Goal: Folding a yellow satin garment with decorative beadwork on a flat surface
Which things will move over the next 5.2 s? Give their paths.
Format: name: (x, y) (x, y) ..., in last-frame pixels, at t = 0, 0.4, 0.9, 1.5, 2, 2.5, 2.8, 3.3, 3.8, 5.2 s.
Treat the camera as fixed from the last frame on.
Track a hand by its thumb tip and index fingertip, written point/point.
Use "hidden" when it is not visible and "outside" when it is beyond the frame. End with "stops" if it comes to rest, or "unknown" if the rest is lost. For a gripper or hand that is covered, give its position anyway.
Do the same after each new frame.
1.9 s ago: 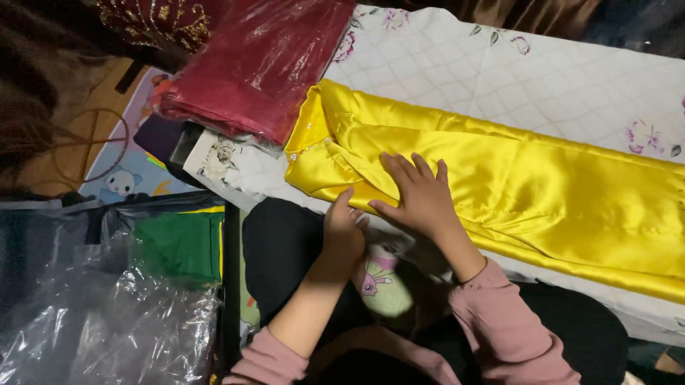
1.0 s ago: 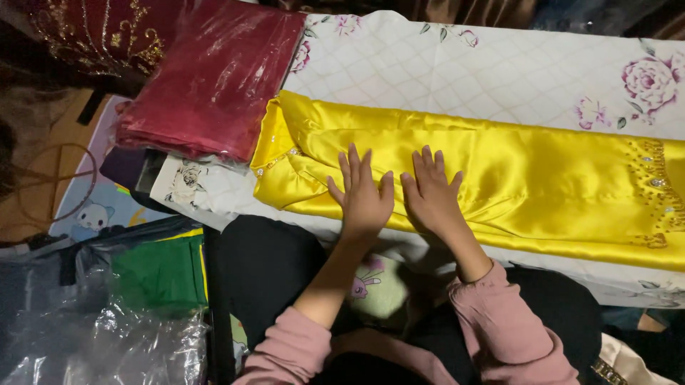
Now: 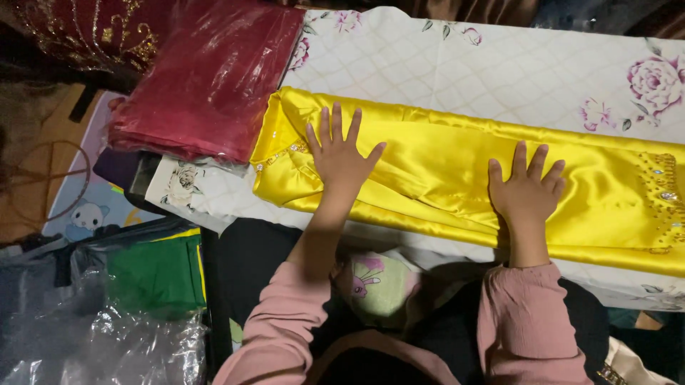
yellow satin garment with beadwork: (466, 180) (466, 180) (466, 180) (466, 180) (466, 180) (466, 180) (466, 180) (466, 180) (466, 180) (467, 135)
left hand: (383, 146)/(355, 108) (365, 138)/(344, 112) (381, 138)/(363, 110) (399, 191)/(438, 174) (397, 207)/(428, 170) (483, 211)/(498, 177) (484, 209)/(494, 176) (471, 220)/(483, 214) (340, 195)/(297, 199) (451, 167)/(442, 160)
right hand: (493, 166)/(525, 146) (495, 166)/(527, 146) (532, 172)/(566, 155) (472, 216)/(473, 210) (472, 229)/(480, 222) (537, 194)/(554, 175) (582, 213)/(627, 198) (531, 206)/(564, 182) (363, 215)/(360, 179) (549, 160)/(547, 130)

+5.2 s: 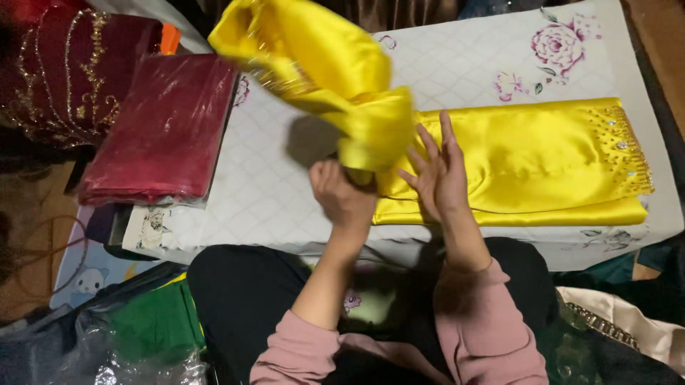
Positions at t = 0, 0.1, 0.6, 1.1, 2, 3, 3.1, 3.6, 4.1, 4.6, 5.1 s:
yellow satin garment with beadwork: (401, 134) (478, 130) (505, 146) (516, 148) (506, 152) (537, 150) (534, 148) (527, 149) (526, 152) (527, 151) (536, 149)
left hand: (370, 162)/(357, 158) (399, 141)/(420, 116) (474, 196)/(512, 154) (425, 207)/(448, 161) (480, 234)/(474, 202) (463, 205)/(509, 177) (459, 207)/(500, 178) (451, 210)/(490, 188) (441, 214)/(487, 190) (437, 209)/(490, 195) (438, 216)/(486, 197)
right hand: (453, 138)/(450, 113) (470, 140)/(465, 118) (530, 162)/(515, 143) (579, 206)/(559, 180) (546, 167)/(533, 149) (632, 195)/(664, 197) (650, 202)/(666, 197) (668, 212)/(668, 199) (655, 214)/(654, 208) (606, 215)/(624, 205) (558, 172)/(577, 149)

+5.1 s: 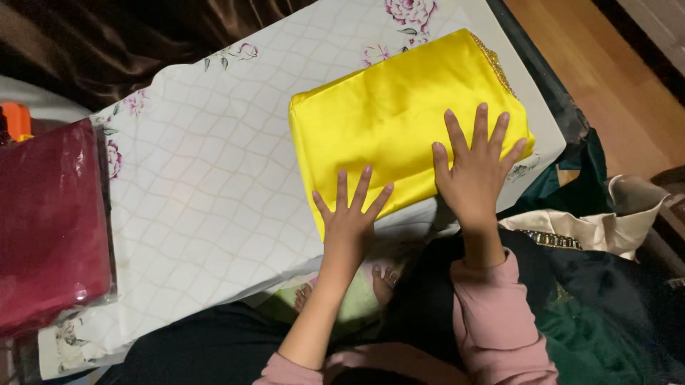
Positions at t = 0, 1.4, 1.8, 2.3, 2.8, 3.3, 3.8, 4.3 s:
yellow satin garment with beadwork: (409, 128) (409, 128) (415, 131) (363, 141) (283, 196) (268, 197) (265, 186) (265, 186)
left hand: (361, 219)/(393, 186) (332, 163)/(276, 151) (349, 164)/(338, 162) (333, 183)/(312, 169) (300, 263)/(268, 277) (273, 258)/(276, 260) (280, 192)/(246, 171) (319, 182)/(305, 154)
right hand: (439, 143)/(447, 114) (421, 140)/(429, 111) (355, 207)/(352, 200) (405, 167)/(397, 160) (355, 167)/(348, 144) (350, 177)/(365, 151) (310, 167)/(311, 130) (321, 146)/(342, 115)

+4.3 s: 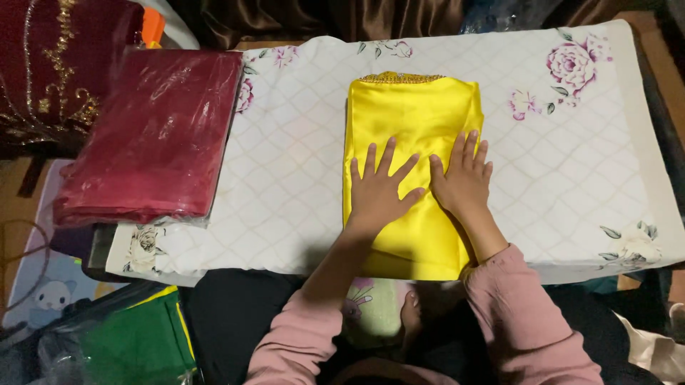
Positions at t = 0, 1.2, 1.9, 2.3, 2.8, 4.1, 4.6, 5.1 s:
left hand: (421, 189)/(415, 158) (444, 176)/(428, 134) (405, 200)/(403, 170) (360, 200)/(353, 173) (401, 264)/(385, 207) (384, 220)/(376, 190) (405, 156)/(410, 124) (412, 162)/(391, 128)
right hand: (434, 157)/(462, 136) (433, 114)/(439, 91) (408, 188)/(414, 159) (442, 181)/(460, 161) (435, 211)/(441, 182) (440, 207)/(455, 181) (413, 160)/(417, 134) (438, 148)/(476, 137)

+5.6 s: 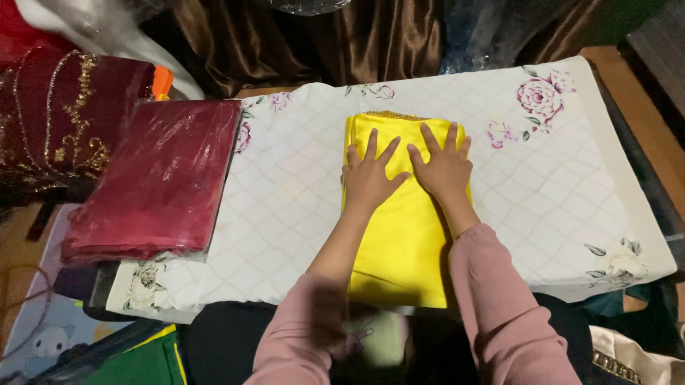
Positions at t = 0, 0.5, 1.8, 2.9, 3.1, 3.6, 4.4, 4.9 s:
yellow satin garment with beadwork: (407, 205) (407, 205) (407, 205) (372, 215) (368, 219) (335, 196) (324, 206) (311, 195)
left hand: (406, 173)/(396, 141) (358, 162)/(335, 140) (346, 253)/(337, 226) (373, 273)/(374, 282) (358, 261)/(335, 261) (321, 259)/(298, 249) (322, 265)/(298, 262) (329, 278)/(310, 251)
right hand: (410, 145)/(427, 128) (469, 151)/(486, 135) (435, 244)/(443, 217) (406, 287)/(400, 291) (424, 254)/(406, 259) (406, 185)/(401, 173) (324, 265)/(305, 244) (307, 243)/(286, 224)

